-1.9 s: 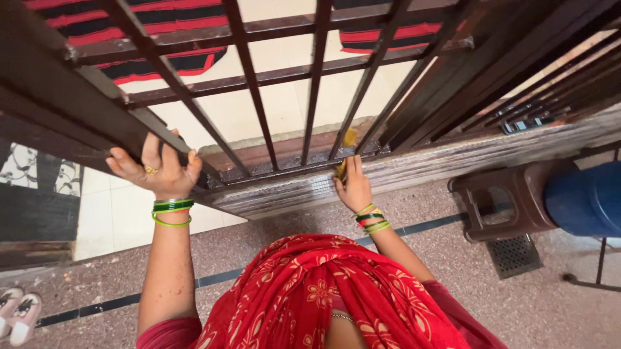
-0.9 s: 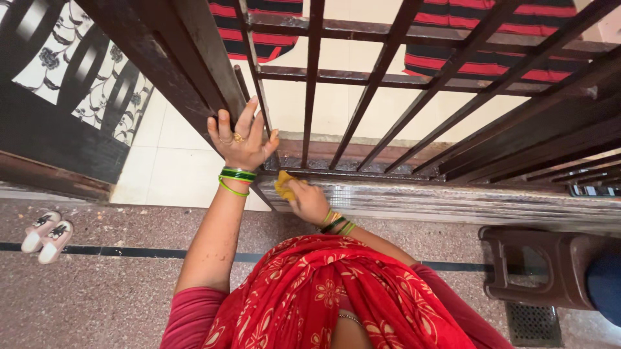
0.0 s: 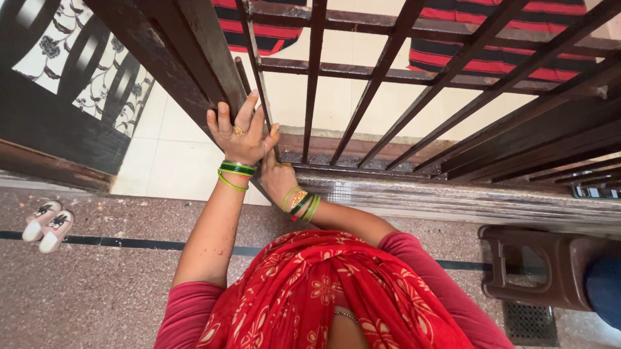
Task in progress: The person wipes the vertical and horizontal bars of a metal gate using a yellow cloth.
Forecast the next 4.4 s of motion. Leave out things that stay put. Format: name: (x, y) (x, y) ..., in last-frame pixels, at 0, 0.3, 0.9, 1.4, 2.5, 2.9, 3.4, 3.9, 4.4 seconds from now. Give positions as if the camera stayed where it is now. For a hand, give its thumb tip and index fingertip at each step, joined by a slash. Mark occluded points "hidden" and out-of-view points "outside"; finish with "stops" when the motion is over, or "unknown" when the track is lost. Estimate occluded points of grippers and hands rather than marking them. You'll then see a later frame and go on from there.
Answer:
yellow cloth: (285, 165) (296, 175) (316, 195) (461, 182) hidden hidden outside (495, 158) (446, 170)
right hand: (272, 174)/(271, 152) (272, 179)/(269, 161) (328, 194)/(322, 193) (477, 185)/(493, 180) (454, 171)/(458, 151) (472, 170)/(462, 155) outside (477, 165)/(478, 153) (443, 183)/(442, 168)

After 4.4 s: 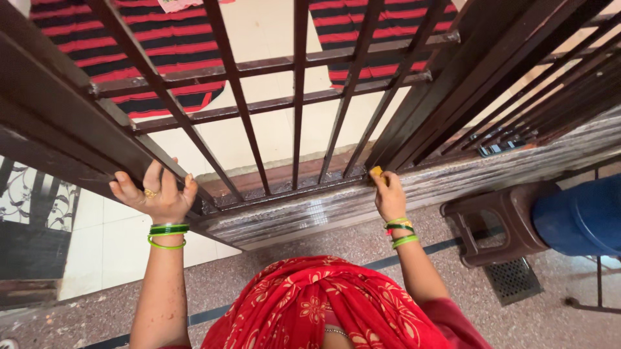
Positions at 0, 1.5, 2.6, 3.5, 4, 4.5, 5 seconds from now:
yellow cloth: (376, 174) (373, 183) (353, 172) (341, 134) (327, 184) (311, 158) (303, 135)
right hand: (379, 185)/(373, 172) (366, 179)/(381, 170) (348, 169)/(353, 162) (330, 129)/(327, 126) (327, 189)/(329, 168) (309, 159)/(315, 137) (286, 131)/(287, 129)

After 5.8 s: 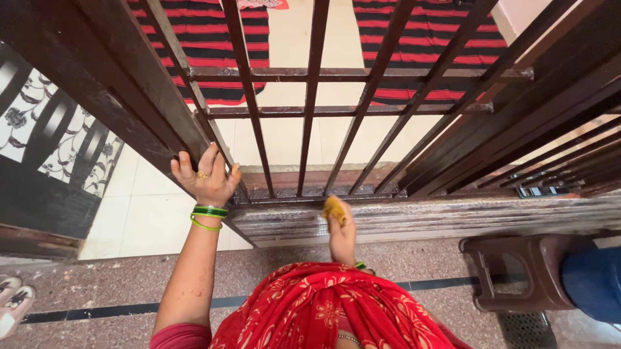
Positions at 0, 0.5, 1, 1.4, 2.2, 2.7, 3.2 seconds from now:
yellow cloth: (335, 209) (304, 175) (308, 152) (304, 190) (272, 157) (259, 154) (265, 190)
right hand: (330, 214)/(332, 196) (309, 168)/(300, 152) (297, 150)/(295, 146) (302, 196)/(304, 181) (276, 159)/(274, 133) (257, 157)/(255, 142) (271, 196)/(267, 180)

